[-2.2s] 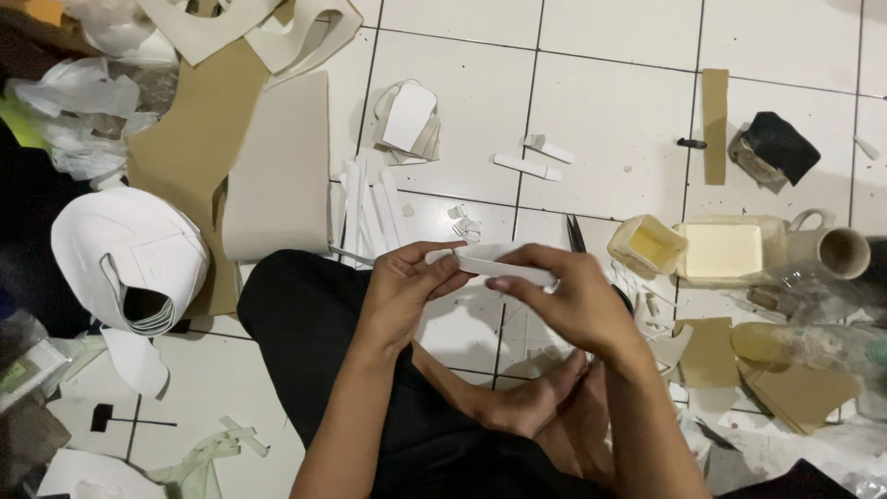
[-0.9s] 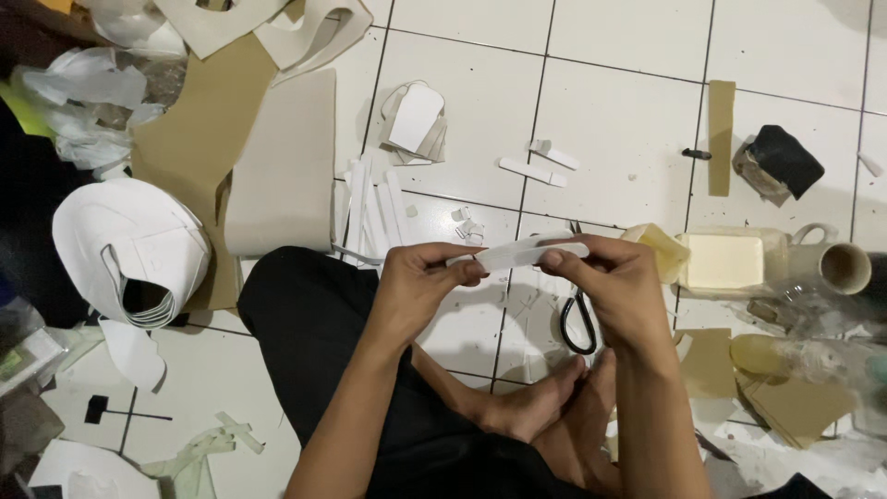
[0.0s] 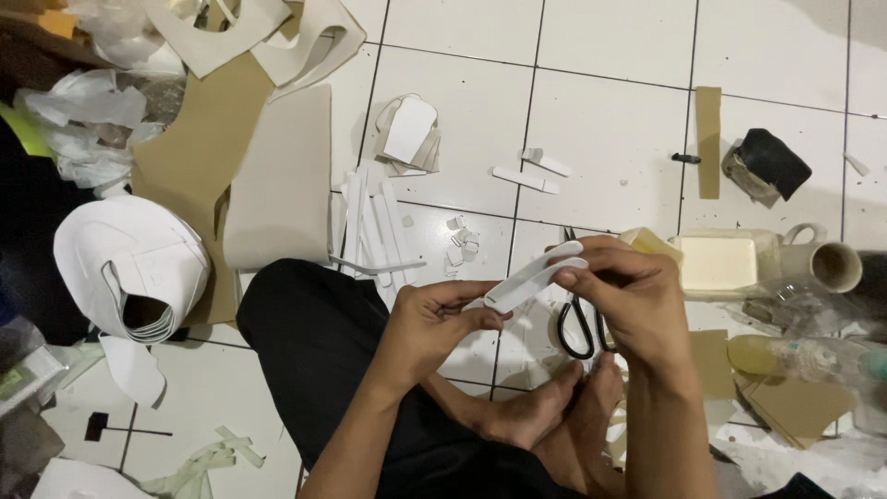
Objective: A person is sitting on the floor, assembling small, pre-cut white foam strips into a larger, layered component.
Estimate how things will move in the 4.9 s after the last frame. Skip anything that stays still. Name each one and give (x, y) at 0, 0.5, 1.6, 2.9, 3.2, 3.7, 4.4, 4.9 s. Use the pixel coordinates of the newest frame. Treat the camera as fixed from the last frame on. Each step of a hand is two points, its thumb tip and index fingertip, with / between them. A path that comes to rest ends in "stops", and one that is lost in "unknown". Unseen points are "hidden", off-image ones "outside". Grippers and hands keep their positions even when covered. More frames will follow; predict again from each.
folded white foam strip: (527, 281) (531, 284) (515, 302) (475, 318) (421, 294) (503, 263) (479, 211) (477, 210)
left hand: (502, 316)/(500, 286) (501, 313)/(499, 295) (488, 329)/(484, 317) (475, 328)/(482, 326) (398, 298)/(402, 293) (478, 260)/(479, 261) (477, 207)/(473, 201) (483, 199)/(473, 199)
right hand: (553, 278)/(562, 270) (551, 281)/(572, 275) (543, 294)/(560, 292) (491, 328)/(485, 325) (582, 264)/(574, 257) (514, 261)/(513, 264) (549, 139)/(559, 138) (531, 150)/(539, 147)

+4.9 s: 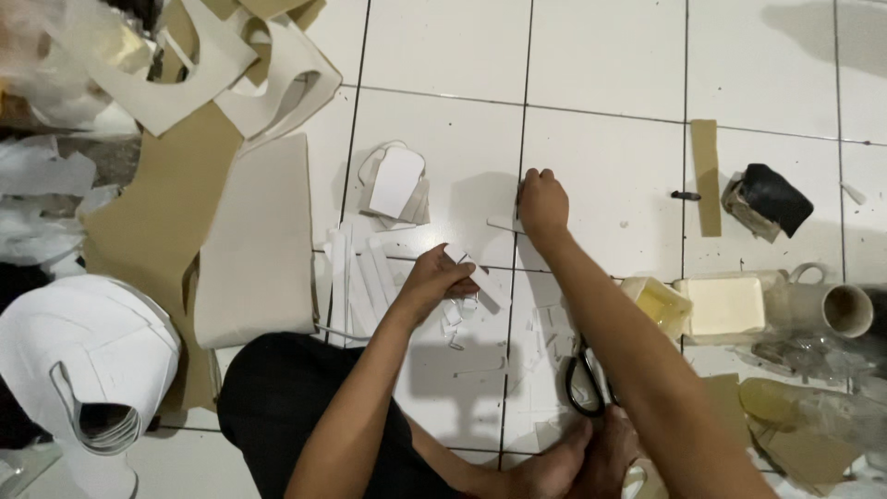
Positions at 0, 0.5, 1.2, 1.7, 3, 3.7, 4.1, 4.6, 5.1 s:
folded white foam strip: (474, 274) (480, 279) (486, 272) (502, 281) hidden (489, 258) (485, 250) (486, 262) (488, 255)
folded white foam strip: (504, 222) (504, 222) (504, 222) (504, 222) (505, 222) (480, 233) (481, 243) stops
folded white foam strip: (531, 204) (523, 208) (522, 212) (521, 214) (508, 208) (497, 212) (491, 214) (483, 234) (489, 229)
left hand: (480, 265)/(468, 260) (478, 269)/(472, 265) (485, 264)/(477, 258) (498, 263)/(495, 260) (464, 262)/(468, 245) (478, 270)/(487, 256) (494, 287)/(494, 260) (483, 273)/(482, 244) (468, 252)/(457, 219)
right hand: (524, 194)/(532, 191) (544, 201)/(544, 192) (550, 206)/(556, 194) (502, 272)/(503, 264) (529, 225)/(524, 212) (501, 245)/(500, 229) (500, 231)/(501, 210) (504, 221)/(496, 213) (510, 256)/(518, 225)

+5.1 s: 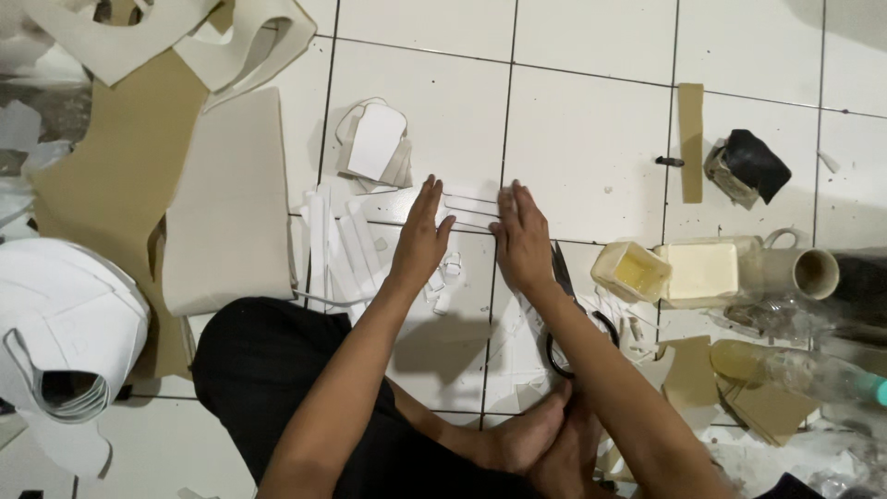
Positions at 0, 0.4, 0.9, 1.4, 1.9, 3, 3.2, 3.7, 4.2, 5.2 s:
long white foam strip: (342, 299) (342, 299) (342, 299) (372, 294) (444, 289) (573, 289) (525, 293) (519, 302) (509, 312) (487, 300)
small white foam loop: hidden hidden hidden hidden hidden (448, 258) (447, 276) (469, 280) (481, 284) (494, 293)
left hand: (451, 217)/(440, 182) (452, 216)/(457, 189) (369, 210)/(371, 196) (359, 294)/(361, 288) (441, 254)/(421, 257) (456, 260)/(443, 255) (454, 258)/(445, 261) (470, 284)/(470, 268) (475, 287)/(477, 271) (485, 297)/(492, 283)
right hand: (494, 221)/(502, 189) (492, 229)/(501, 194) (513, 253)/(520, 227) (432, 311)/(440, 305) (462, 305)/(459, 292) (569, 260)/(563, 256) (528, 269)/(515, 258) (515, 287)/(509, 280) (502, 291)/(498, 288) (503, 299)/(503, 281)

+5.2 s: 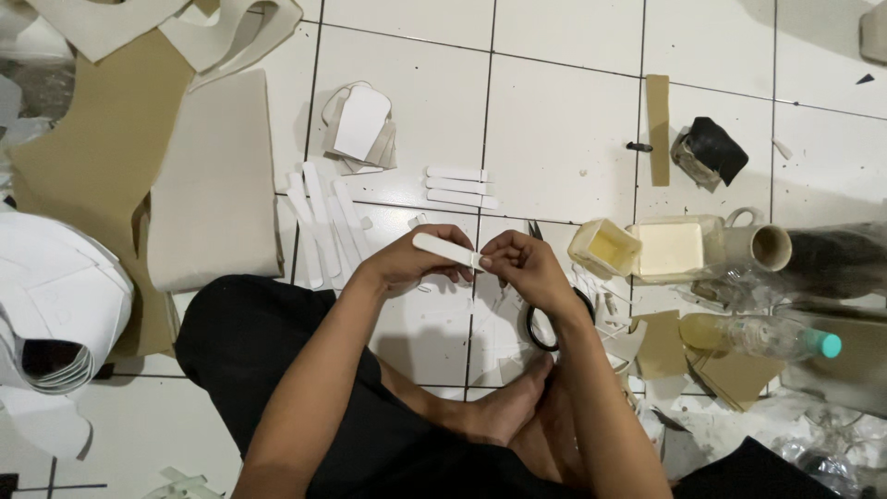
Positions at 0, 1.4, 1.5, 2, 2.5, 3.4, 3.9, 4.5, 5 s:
long white foam strip: (468, 258) (470, 236) (490, 231) (491, 228) (485, 244) (485, 241) (490, 242) (505, 240) (437, 274)
left hand: (467, 263)/(474, 251) (470, 230)/(464, 223) (459, 227)/(461, 223) (461, 229)/(461, 226) (482, 259)/(489, 255) (479, 249)/(478, 258) (478, 247)/(479, 261) (474, 242)/(472, 253) (459, 237)/(469, 249)
right hand: (484, 267)/(484, 250) (449, 279)/(475, 254) (475, 243)/(494, 212) (505, 227)/(507, 226) (476, 251)/(481, 240) (491, 241)/(504, 240) (497, 238)/(534, 228) (512, 230)/(522, 226) (424, 296)/(442, 277)

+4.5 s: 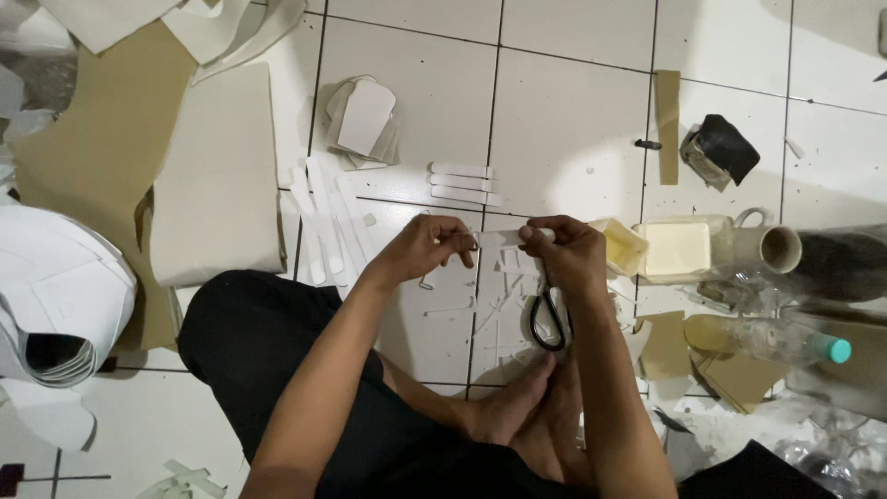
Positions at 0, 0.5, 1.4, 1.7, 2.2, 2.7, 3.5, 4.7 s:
long white foam strip: (510, 238) (440, 272) (472, 237) (455, 208) (461, 211) (458, 211) (500, 223) (467, 217)
left hand: (478, 240)/(476, 252) (463, 235)/(473, 247) (430, 230)/(432, 241) (387, 199)/(389, 194) (426, 216)/(431, 207) (424, 223)/(427, 210) (478, 242)/(468, 213) (416, 207)/(415, 202)
right hand: (516, 229)/(527, 224) (427, 295)/(445, 276) (491, 233)/(486, 235) (485, 213)/(482, 211) (497, 218)/(494, 211) (485, 229)/(494, 213) (495, 251)/(482, 224) (498, 226)/(501, 216)

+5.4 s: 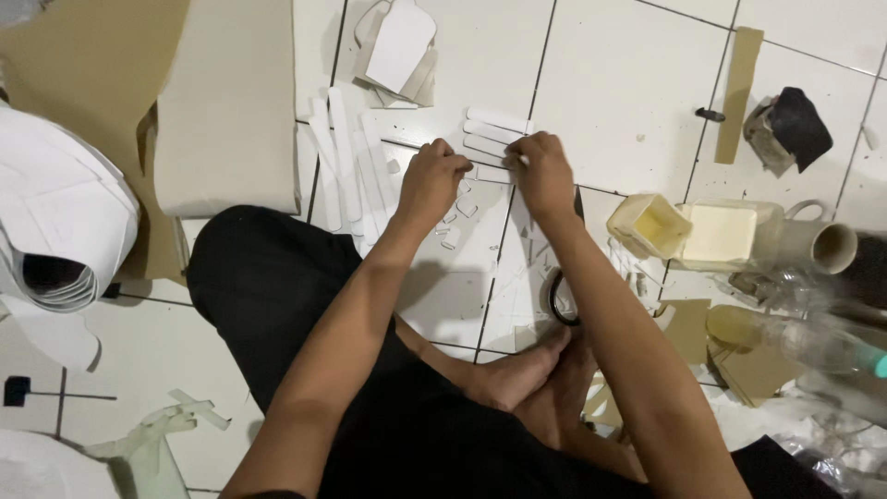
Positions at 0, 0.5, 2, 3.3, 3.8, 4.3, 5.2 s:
folded white foam strip: (498, 119) (498, 119) (498, 119) (498, 119) (497, 115) (522, 96) (508, 154)
long white foam strip: (488, 173) (516, 171) stops
left hand: (460, 169)/(467, 171) (496, 178)/(490, 153) (468, 162)/(473, 152) (456, 122)/(456, 114) (497, 158)/(496, 141) (478, 140)/(493, 126) (512, 142)/(502, 139)
right hand: (508, 161)/(512, 152) (550, 142)/(552, 136) (527, 157)/(527, 137) (518, 137)/(524, 128) (520, 140)/(522, 133) (549, 122)/(554, 114) (526, 111)/(518, 112)

